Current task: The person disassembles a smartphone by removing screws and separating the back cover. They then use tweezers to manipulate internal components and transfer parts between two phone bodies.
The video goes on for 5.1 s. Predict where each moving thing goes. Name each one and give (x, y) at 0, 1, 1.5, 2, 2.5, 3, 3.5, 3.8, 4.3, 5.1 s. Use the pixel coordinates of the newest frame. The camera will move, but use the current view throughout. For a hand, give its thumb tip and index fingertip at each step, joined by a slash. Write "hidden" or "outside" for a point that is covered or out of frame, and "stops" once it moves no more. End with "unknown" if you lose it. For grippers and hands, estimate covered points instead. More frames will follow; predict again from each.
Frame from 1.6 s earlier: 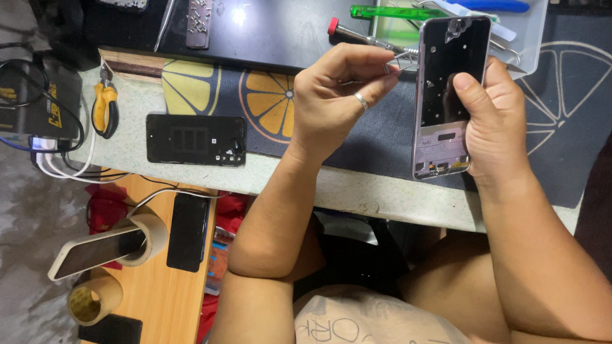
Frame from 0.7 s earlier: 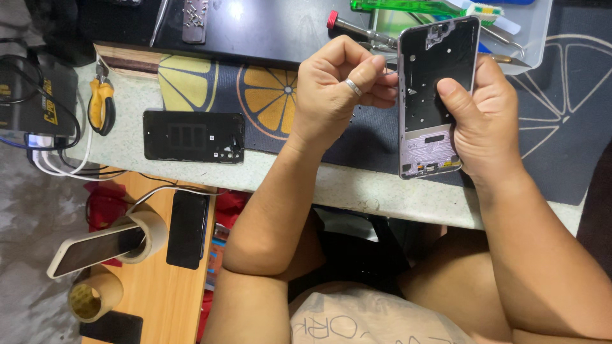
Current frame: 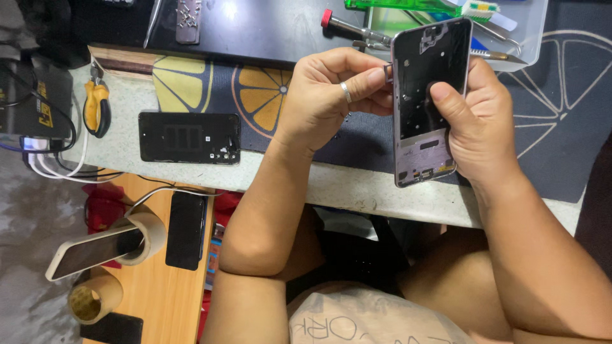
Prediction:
opened smartphone body: (428, 102) (410, 111) (415, 110) (402, 123) (391, 128) (451, 76) (444, 78) (479, 71) (558, 57) (570, 60)
purple phone back cover with black inner side: (189, 138) (189, 138) (189, 138) (189, 138) (189, 138) (189, 138) (175, 132) (306, 64) outside (458, 10)
left hand: (376, 72)/(387, 69) (382, 65)/(386, 61) (383, 65)/(384, 38) (376, 65)/(379, 38) (360, 55)/(359, 53) (202, 124)/(186, 87) (154, 136)/(133, 117) (263, 67)/(254, 64) outside outside
right hand: (438, 88)/(436, 65) (420, 79)/(396, 89) (419, 82)/(394, 103) (406, 89)/(371, 96) (392, 98)/(372, 93) (468, 63)/(453, 65) (457, 68)/(449, 44) (496, 57)/(503, 17) (589, 42)/outside (567, 54)/outside

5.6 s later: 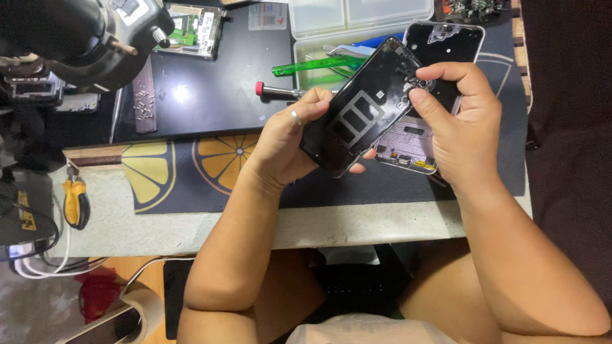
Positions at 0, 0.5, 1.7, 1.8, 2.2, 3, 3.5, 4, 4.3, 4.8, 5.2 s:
opened smartphone body: (430, 100) (432, 103) (423, 106) (419, 108) (415, 111) (409, 116) (409, 117) stops
purple phone back cover with black inner side: (368, 107) (367, 110) (360, 90) (356, 90) (359, 91) (359, 91) (358, 92) stops
left hand: (324, 97)/(341, 100) (325, 100)/(342, 104) (320, 104)/(331, 102) (321, 105)/(332, 103) (317, 101)/(335, 100) (312, 98)/(340, 94) (313, 101)/(341, 95) (315, 100)/(344, 95) (315, 100)/(346, 97) (305, 93)/(347, 83) (306, 94)/(347, 79)
right hand: (412, 93)/(424, 78) (411, 98)/(416, 72) (407, 100)/(415, 62) (402, 103)/(407, 66) (396, 108)/(395, 77) (392, 115)/(388, 83) (390, 117)/(390, 70) (387, 121)/(386, 71) (387, 122)/(387, 71) (392, 121)/(424, 67) (391, 124)/(421, 70)

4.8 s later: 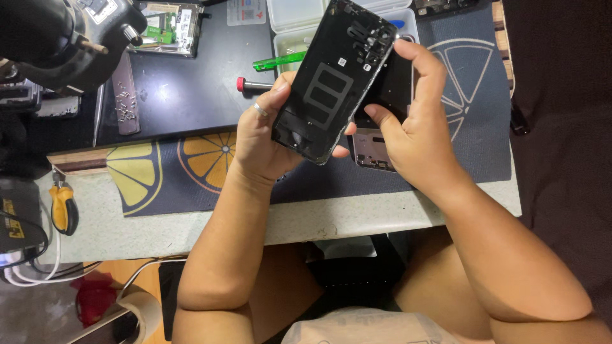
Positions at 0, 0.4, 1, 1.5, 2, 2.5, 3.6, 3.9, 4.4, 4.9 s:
opened smartphone body: (385, 105) (385, 106) (386, 116) (390, 113) (392, 112) (395, 108) (424, 85) (407, 81) (400, 90) (384, 86)
purple phone back cover with black inner side: (334, 81) (333, 82) (354, 72) (351, 75) (354, 76) (362, 74) (288, 66) (289, 69) (365, 74) (378, 80)
left hand: (283, 83)/(325, 71) (284, 84)/(324, 68) (335, 131)/(319, 120) (337, 129)/(327, 120) (340, 127)/(333, 110) (344, 124)/(335, 86) (282, 92)/(287, 60) (281, 96)/(287, 60) (363, 128)/(330, 83) (370, 134)/(350, 91)
right hand: (374, 108)/(399, 51) (372, 112)/(396, 55) (381, 98)/(396, 57) (387, 93)/(393, 63) (398, 87)/(397, 69) (408, 70)/(403, 69) (482, 53)/(412, 38) (426, 60)/(407, 46) (439, 64)/(390, 54) (411, 85)/(390, 57)

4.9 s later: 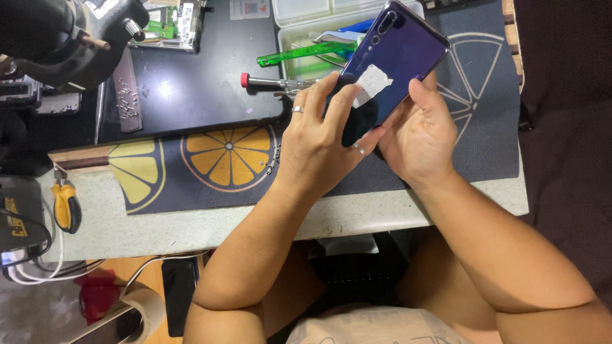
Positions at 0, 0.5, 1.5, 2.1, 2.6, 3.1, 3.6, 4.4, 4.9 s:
purple phone back cover with black inner side: (385, 75) (386, 76) (383, 84) (383, 87) (392, 92) (393, 92) (387, 90) (386, 91) (380, 88)
left hand: (375, 131)/(356, 86) (380, 132)/(358, 87) (367, 130)/(363, 90) (366, 132)/(364, 91) (364, 132)/(370, 97) (363, 129)/(370, 96) (363, 133)/(368, 94) (360, 132)/(366, 93) (351, 130)/(356, 91)
right hand: (420, 80)/(398, 50) (423, 70)/(399, 38) (457, 51)/(426, 49) (450, 55)/(431, 54) (446, 47)/(425, 65) (447, 50)/(421, 57) (440, 56)/(417, 47) (447, 56)/(419, 48) (447, 62)/(425, 53)

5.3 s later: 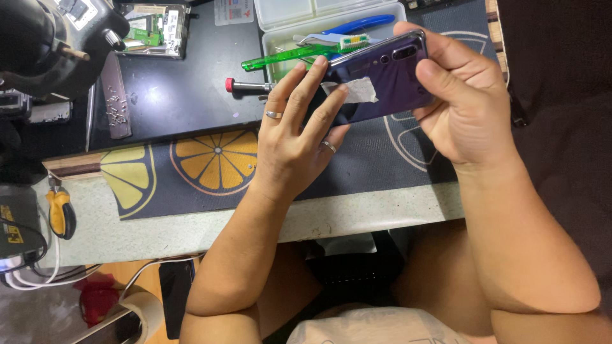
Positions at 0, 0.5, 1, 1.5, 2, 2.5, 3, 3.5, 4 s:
opened smartphone body: (369, 78) (363, 86) (371, 95) (370, 91) (245, 81) (235, 76) (253, 72) (359, 74) (348, 53)
purple phone back cover with black inner side: (368, 85) (363, 87) (367, 87) (364, 84) (214, 73) (205, 69) (242, 67) (357, 78) (355, 85)
left hand: (345, 128)/(344, 88) (342, 135)/(338, 90) (350, 140)/(335, 94) (344, 134)/(327, 91) (223, 83)/(230, 58) (215, 81)/(220, 57) (256, 88)/(241, 52) (335, 126)/(323, 78) (325, 130)/(330, 86)
right hand: (426, 60)/(408, 40) (467, 31)/(397, 44) (419, 71)/(404, 39) (439, 58)/(424, 49) (407, 214)/(382, 206) (409, 208)/(384, 202) (288, 153)/(280, 145) (434, 20)/(384, 27) (429, 29)/(394, 31)

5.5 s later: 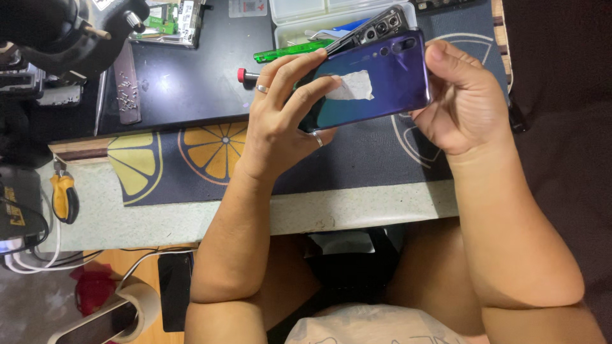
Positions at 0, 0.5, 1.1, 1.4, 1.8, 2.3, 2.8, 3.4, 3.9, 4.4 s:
opened smartphone body: (356, 48) (326, 40) (318, 49) (397, 80) (419, 78) (411, 85) (396, 123) (390, 157) stops
purple phone back cover with black inner side: (363, 83) (310, 38) (311, 50) (377, 62) (331, 58) (335, 68) (354, 96) (344, 160) (348, 164) (346, 166)
left hand: (333, 121)/(334, 80) (306, 102)/(285, 49) (313, 105)/(294, 54) (349, 122)/(338, 75) (300, 78)/(312, 65) (308, 83)/(317, 72) (327, 105)/(326, 94) (326, 98)/(322, 86) (286, 115)/(270, 114) (303, 103)/(299, 104)
right hand: (437, 49)/(431, 64) (406, 62)/(406, 72) (359, 86)/(359, 57) (393, 65)/(385, 34) (461, 26)/(402, 32) (446, 34)/(419, 20) (412, 57)/(396, 68) (359, 108)/(362, 121) (361, 109)/(366, 124) (355, 112)/(359, 125)

